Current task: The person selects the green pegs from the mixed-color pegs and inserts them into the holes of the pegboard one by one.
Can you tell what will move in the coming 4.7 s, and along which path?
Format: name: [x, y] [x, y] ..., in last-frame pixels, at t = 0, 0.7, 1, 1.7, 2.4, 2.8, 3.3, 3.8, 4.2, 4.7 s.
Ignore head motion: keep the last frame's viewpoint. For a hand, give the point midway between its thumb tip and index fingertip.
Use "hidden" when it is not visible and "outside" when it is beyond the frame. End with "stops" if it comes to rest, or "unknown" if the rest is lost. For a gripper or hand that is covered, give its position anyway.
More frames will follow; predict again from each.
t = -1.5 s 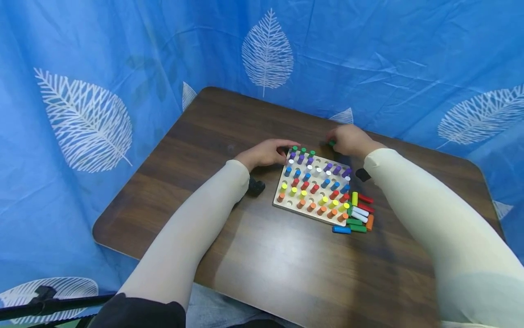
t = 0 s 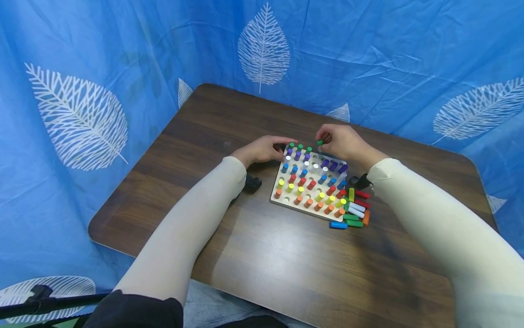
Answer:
green peg: [346, 206] [346, 206] [346, 206] [346, 206] [349, 198] [350, 185] [349, 178] [350, 181] [353, 184] [357, 190]
right hand: [320, 144] [317, 152] [325, 149] [358, 198] [353, 201] [354, 188] [351, 178] [352, 181] [356, 181] [362, 188]

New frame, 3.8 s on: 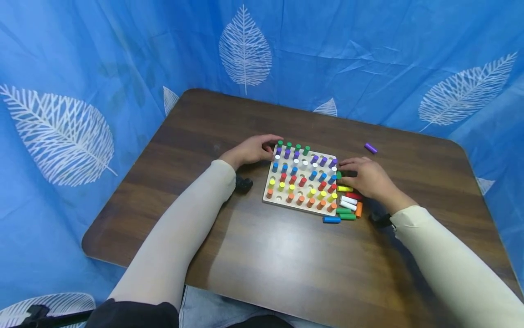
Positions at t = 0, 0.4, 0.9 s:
green peg: [339, 175] [342, 179] [345, 184]

